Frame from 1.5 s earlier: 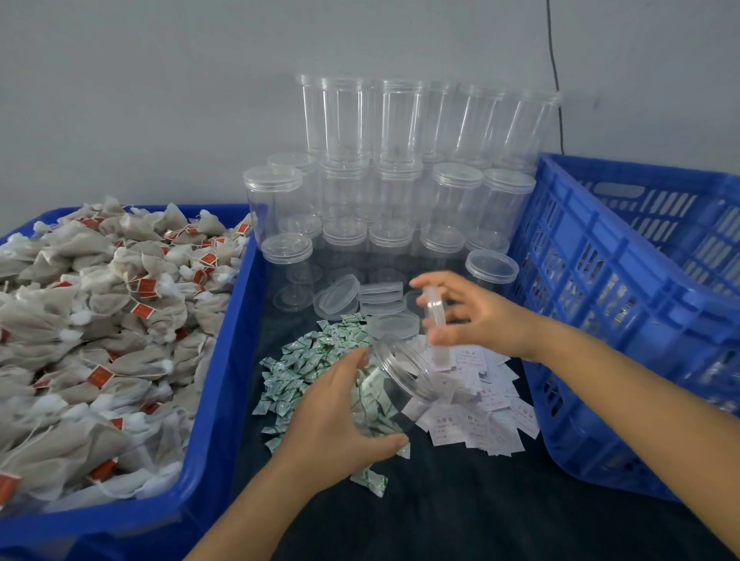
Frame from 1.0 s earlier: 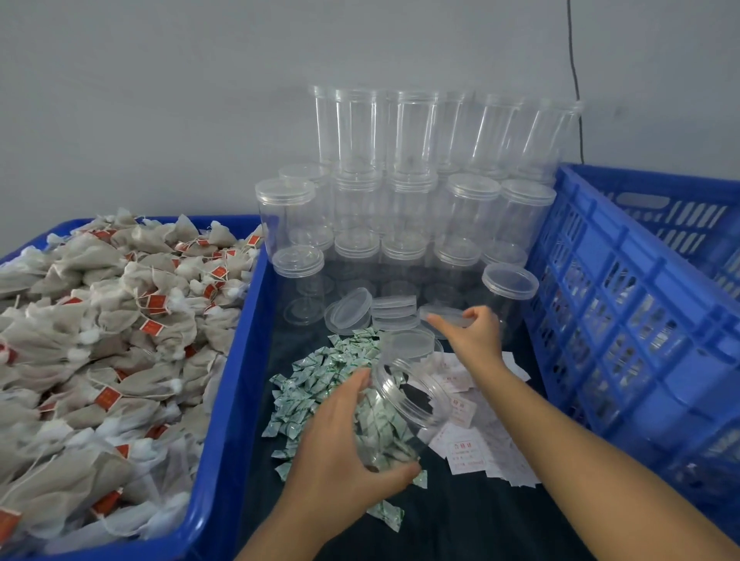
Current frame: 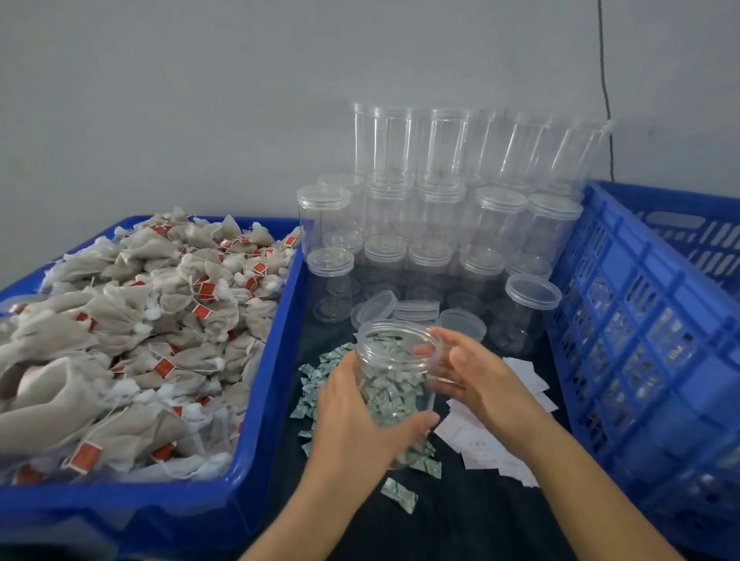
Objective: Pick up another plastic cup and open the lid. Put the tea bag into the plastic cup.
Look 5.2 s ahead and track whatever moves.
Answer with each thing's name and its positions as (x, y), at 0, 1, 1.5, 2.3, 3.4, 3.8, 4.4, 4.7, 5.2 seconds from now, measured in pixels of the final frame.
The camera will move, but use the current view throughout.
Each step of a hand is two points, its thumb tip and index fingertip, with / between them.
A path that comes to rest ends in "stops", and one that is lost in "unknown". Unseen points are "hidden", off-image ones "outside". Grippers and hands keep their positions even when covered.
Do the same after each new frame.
clear plastic cup: (397, 387) (314, 483) (319, 455) (319, 453) (325, 463) (324, 458) (318, 460) (318, 456) (317, 453)
tea bag with red tag: hidden hidden hidden (296, 338) hidden hidden (308, 484) (306, 489) (310, 483)
left hand: (445, 420)/(367, 344) (221, 337)/(232, 311) (220, 325)/(223, 320) (273, 338)/(289, 324) unknown
right hand: (436, 351)/(422, 331) (292, 548)/(317, 422) (298, 503)/(324, 405) (303, 497)/(330, 402) (298, 500)/(330, 396) (299, 498)/(330, 398) (290, 497)/(321, 401) (291, 501)/(322, 406) (292, 497)/(327, 397)

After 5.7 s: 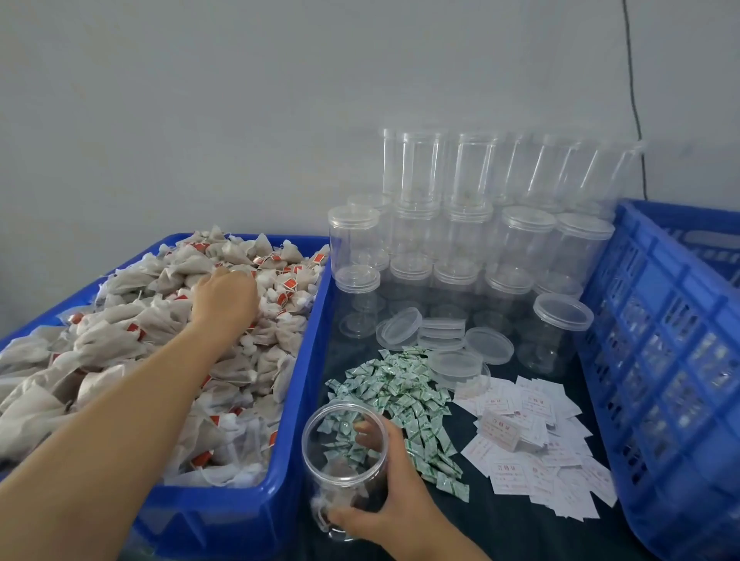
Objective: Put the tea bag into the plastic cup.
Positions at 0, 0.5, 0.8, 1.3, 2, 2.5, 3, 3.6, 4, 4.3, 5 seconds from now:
tea bag with red tag: hidden (249, 280) (256, 279) (272, 316) (287, 300) (352, 384) (355, 444) hidden hidden hidden (350, 492)
left hand: (244, 292)/(243, 304) (251, 283)/(256, 283) (250, 281)/(255, 273) (269, 297)/(281, 291) (279, 277)/(286, 278) (348, 360)/(350, 358) (365, 425)/(369, 426) (357, 448)/(359, 459) (351, 484)/(341, 483) (345, 490)/(333, 486) (326, 363)/(334, 363)
right hand: (316, 517)/(354, 408) (316, 520)/(354, 415) (322, 516)/(354, 417) (317, 514)/(354, 417) (323, 515)/(359, 419) (325, 509)/(358, 418) (326, 506)/(355, 415) (329, 509)/(358, 417) stops

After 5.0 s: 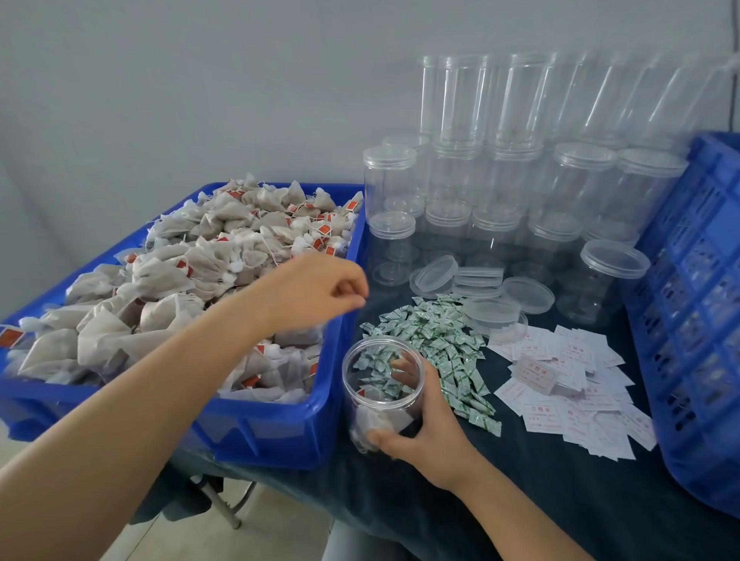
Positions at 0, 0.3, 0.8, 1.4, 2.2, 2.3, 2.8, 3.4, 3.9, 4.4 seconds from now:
tea bag with red tag: (300, 315) (300, 315) (306, 320) (316, 284) (407, 337) (407, 347) (397, 362) (404, 388) hidden hidden
left hand: (363, 299)/(371, 300) (319, 284)/(307, 258) (303, 305)/(304, 293) (305, 266)/(303, 258) (399, 315)/(404, 305) (398, 327)/(405, 319) (395, 345)/(399, 338) (410, 370)/(413, 373) (406, 388)/(412, 398) (408, 423)/(394, 431)

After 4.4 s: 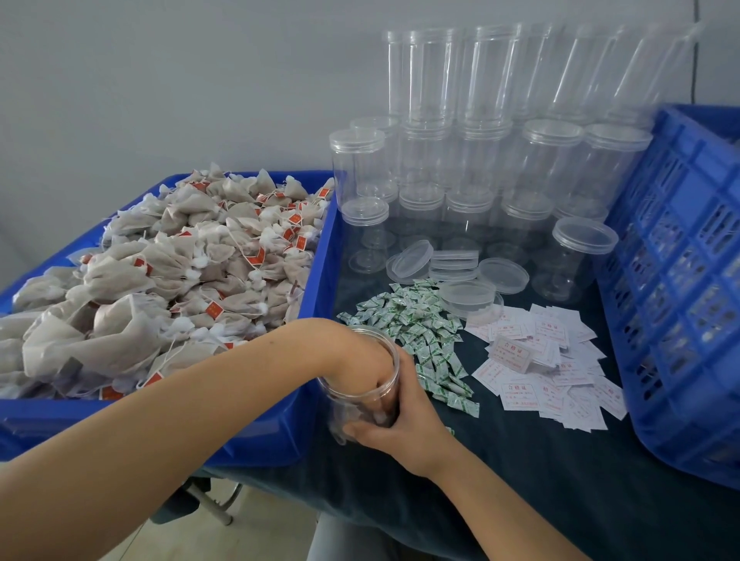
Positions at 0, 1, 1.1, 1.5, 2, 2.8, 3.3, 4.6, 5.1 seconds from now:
tea bag with red tag: hidden hidden hidden hidden hidden (297, 286) (289, 253) (367, 376) hidden
left hand: (386, 411)/(373, 421) (378, 351)/(394, 359) (369, 315)/(386, 321) (291, 279)/(293, 265) (307, 303)/(306, 281) (302, 287)/(303, 275) (293, 253)/(292, 240) (363, 364)/(366, 370) (370, 378)/(373, 371)

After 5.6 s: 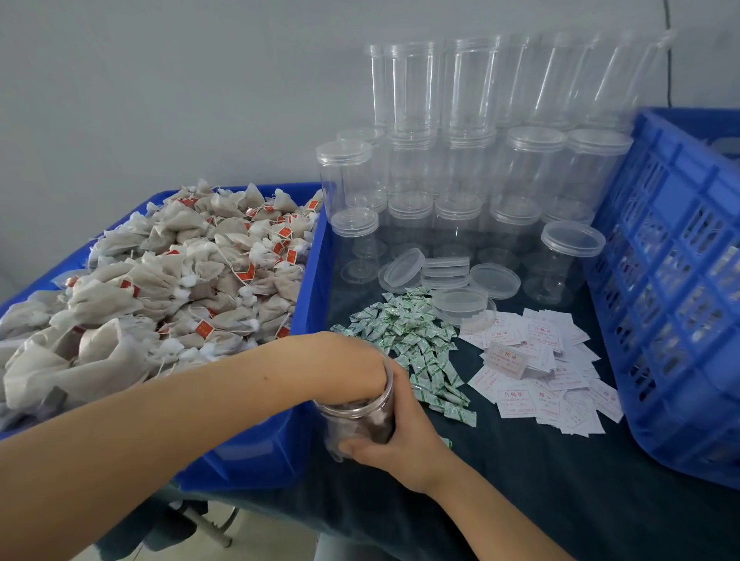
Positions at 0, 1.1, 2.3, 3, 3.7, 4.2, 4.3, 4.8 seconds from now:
tea bag with red tag: hidden hidden hidden (290, 287) (265, 247) (273, 211) (286, 222) (346, 329)
left hand: (362, 386)/(362, 385) (291, 228)/(300, 232) (299, 297)/(290, 283) (293, 304)/(286, 300) (280, 249)/(265, 248) (286, 217)/(284, 206) (306, 232)/(304, 219) (355, 343)/(360, 319)

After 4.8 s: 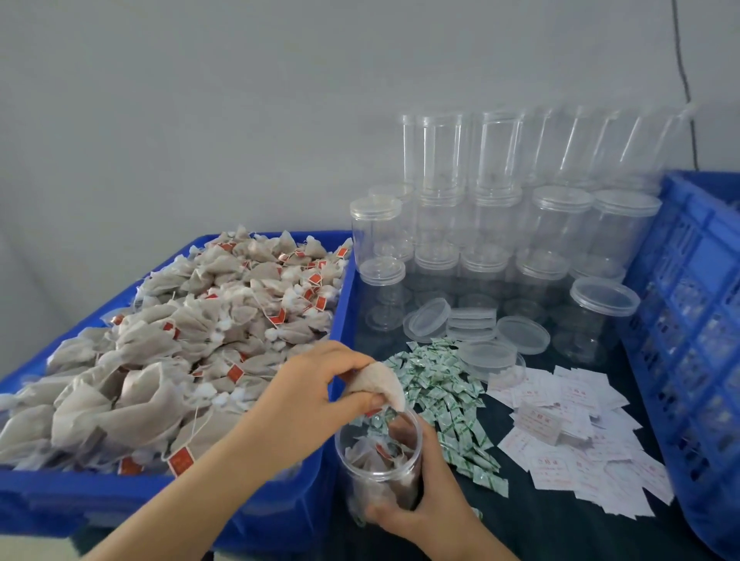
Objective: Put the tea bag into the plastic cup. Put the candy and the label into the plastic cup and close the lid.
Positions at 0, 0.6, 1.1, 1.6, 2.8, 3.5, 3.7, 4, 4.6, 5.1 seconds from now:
clear plastic cup: (379, 465) (383, 466) (385, 472) (384, 469) (387, 464) (449, 488) (456, 486) stops
tea bag with red tag: (377, 385) (385, 436) (401, 452) hidden hidden (456, 493) (464, 494) stops
small green candy packet: hidden hidden hidden hidden hidden hidden hidden hidden (451, 363) (463, 442)
left hand: (385, 400)/(391, 375) (390, 434)/(402, 405) (402, 435)/(398, 430) (402, 443)/(394, 460) (437, 476)/(392, 493) (445, 385)/(443, 380) (432, 411)/(436, 395) (430, 433)/(433, 415) (452, 369)/(454, 363) (459, 441)/(465, 434)
right hand: (369, 510)/(390, 414) (372, 507)/(391, 417) (372, 504)/(392, 415) (372, 502)/(391, 419) (372, 505)/(392, 422) (433, 545)/(455, 435) (442, 545)/(464, 437) stops

